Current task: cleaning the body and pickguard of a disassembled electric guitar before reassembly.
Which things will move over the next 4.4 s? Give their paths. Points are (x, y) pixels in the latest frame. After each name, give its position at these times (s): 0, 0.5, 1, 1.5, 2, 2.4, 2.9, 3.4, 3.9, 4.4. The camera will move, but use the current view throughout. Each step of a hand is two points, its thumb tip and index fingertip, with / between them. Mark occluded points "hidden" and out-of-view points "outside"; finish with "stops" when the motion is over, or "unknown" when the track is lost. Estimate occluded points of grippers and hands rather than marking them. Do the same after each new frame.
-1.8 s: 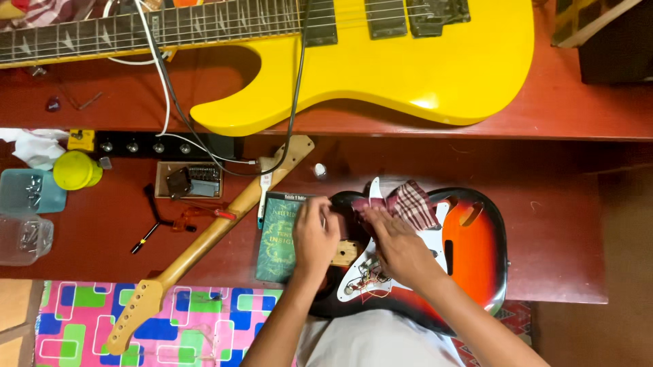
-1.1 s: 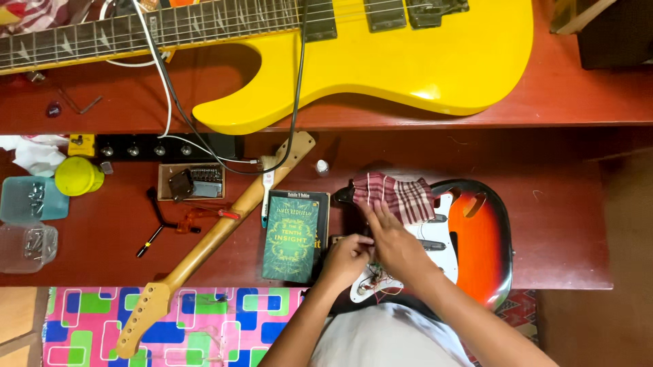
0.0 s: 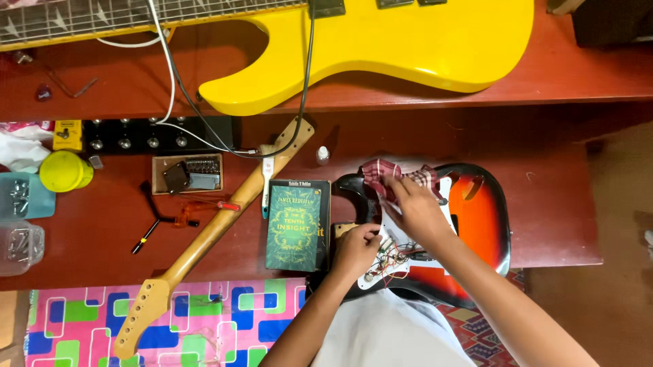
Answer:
maroon plaid cloth: (398, 176) (391, 191) (455, 203) (445, 217) (450, 211) (467, 207) (476, 216) (471, 214) (460, 210) (473, 249)
white pickguard with pickups and wiring: (404, 240) (402, 239) (411, 234) (417, 228) (420, 228) (426, 228) (441, 231) (442, 229) (437, 229) (439, 236)
left hand: (380, 236)/(381, 229) (381, 238)/(381, 234) (380, 237)/(382, 231) (385, 235)/(384, 228) (383, 234)/(380, 225) (384, 234)/(382, 224) (421, 232)/(424, 228) (426, 230)/(430, 227) (377, 238)/(375, 222) (387, 256)/(383, 240)
right hand: (385, 203)/(385, 182) (388, 221)/(387, 218) (485, 211)/(474, 212) (433, 229)/(437, 237) (448, 226)/(456, 234) (466, 224)/(471, 231) (463, 236)/(467, 234) (454, 228)/(466, 233) (459, 225)/(461, 231) (465, 275)/(464, 275)

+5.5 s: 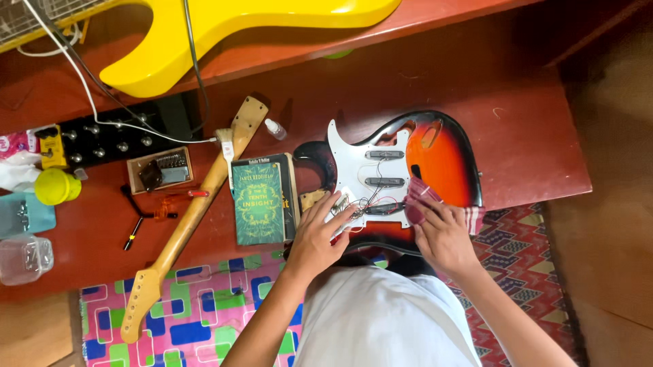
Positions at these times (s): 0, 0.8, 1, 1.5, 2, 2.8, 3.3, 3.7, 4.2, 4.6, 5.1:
maroon plaid cloth: (428, 202) (428, 205) (427, 215) (386, 229) (364, 223) (305, 264) (314, 203) (309, 195) (355, 122) (328, 123) (330, 126)
white pickguard with pickups and wiring: (369, 183) (372, 179) (377, 174) (370, 175) (366, 178) (352, 189) (369, 181) (365, 178) (360, 184) stops
left hand: (346, 228)/(357, 208) (337, 231)/(354, 203) (353, 218)/(354, 206) (351, 206)/(355, 202) (355, 202)/(348, 203) (289, 225)/(299, 195) (327, 232)/(330, 222) (324, 230)/(328, 223) (318, 229)/(324, 221) stops
right hand: (414, 225)/(412, 221) (418, 234)/(407, 218) (410, 240)/(405, 225) (371, 236)/(371, 240) (349, 234)/(355, 236) (335, 242)/(311, 249) (308, 238)/(315, 236) (318, 219)/(321, 219) (384, 92)/(371, 105) (334, 152)/(339, 153) (338, 158)/(345, 159)

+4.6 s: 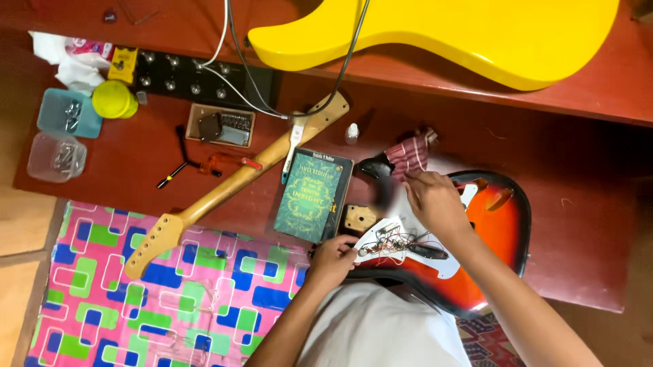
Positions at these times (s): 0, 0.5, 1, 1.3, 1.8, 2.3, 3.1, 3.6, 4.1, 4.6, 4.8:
maroon plaid cloth: (410, 155) (412, 159) (409, 148) (409, 151) (408, 167) (445, 200) (490, 199) (508, 222) (504, 244) (488, 263) (489, 256)
white pickguard with pickups and wiring: (411, 228) (416, 228) (428, 229) (421, 229) (412, 244) (409, 245) (418, 241) (420, 243) (424, 243) (432, 247) (436, 245)
left hand: (356, 250)/(358, 242) (357, 252)/(358, 243) (360, 259)/(364, 248) (362, 256)/(367, 246) (345, 264)/(356, 254) (343, 262)/(354, 252) (348, 265)/(359, 253) (349, 265)/(360, 252) (352, 267)/(358, 252) (353, 270)/(359, 254) (356, 270)/(360, 254)
right hand: (405, 185)/(407, 186) (408, 193)/(412, 195) (414, 171)/(414, 176) (416, 182)/(417, 174) (415, 196)/(418, 196) (447, 217)/(453, 213) (528, 203)/(512, 208) (477, 246)/(476, 241) (463, 256)/(464, 265) (445, 284)/(449, 290) (465, 282)/(467, 287)

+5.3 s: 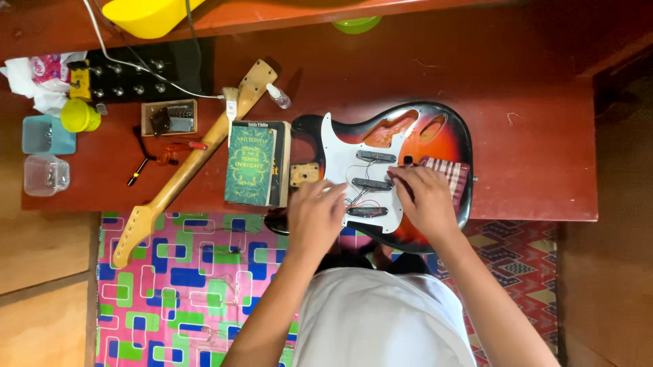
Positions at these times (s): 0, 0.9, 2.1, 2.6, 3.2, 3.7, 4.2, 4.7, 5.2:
maroon plaid cloth: (447, 176) (459, 173) (427, 178) (391, 161) (398, 192) (403, 193) (420, 219) (387, 238) (333, 235)
white pickguard with pickups and wiring: (361, 181) (368, 178) (334, 187) (337, 187) (341, 191) (343, 189) (344, 192) (336, 195) (326, 194)
left hand: (344, 195)/(349, 188) (377, 158)/(376, 158) (299, 235)/(296, 206) (329, 238)/(302, 203) (332, 238)/(307, 200) (333, 236)/(308, 199) (325, 247)/(311, 200) (312, 238)/(314, 235) (318, 215)/(317, 213)
right hand: (394, 180)/(392, 172) (388, 156)/(389, 152) (396, 204)/(388, 184) (374, 175)/(374, 179) (380, 217)/(381, 213) (381, 213)/(380, 212) (395, 249)/(400, 250) (352, 257)/(358, 254) (310, 249)/(318, 251)

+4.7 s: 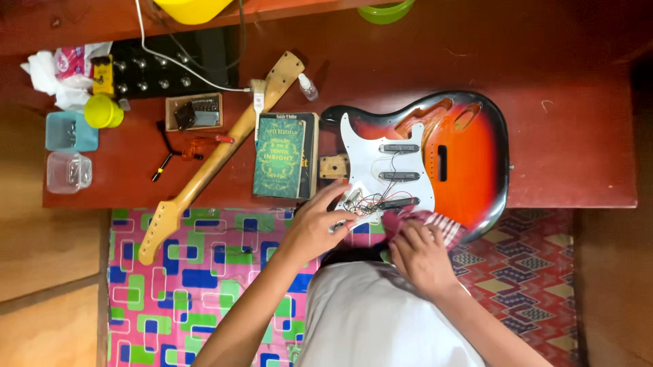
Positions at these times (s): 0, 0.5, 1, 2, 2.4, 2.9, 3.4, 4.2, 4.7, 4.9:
maroon plaid cloth: (423, 225) (367, 224) (331, 237) (362, 135) (358, 139) (343, 171) (345, 160) (245, 139) stops
white pickguard with pickups and wiring: (385, 176) (371, 178) (357, 183) (355, 191) (363, 183) (360, 174) (359, 172) (361, 171) (371, 172) (387, 155)
left hand: (352, 224)/(354, 221) (356, 202)/(354, 200) (310, 217)/(313, 213) (329, 228)/(333, 220) (329, 223)/(332, 216) (326, 225)/(329, 214) (324, 220)/(333, 205) (327, 212)/(343, 195) (320, 213)/(336, 193) (333, 192)/(348, 174)
right hand: (390, 244)/(395, 241) (348, 237)/(356, 239) (348, 248)/(329, 239) (353, 150)/(364, 156) (352, 144)/(363, 147) (359, 177)/(363, 174) (351, 160)/(365, 138) (432, 178)/(445, 184) (426, 192)/(429, 190) (444, 183)/(443, 173)

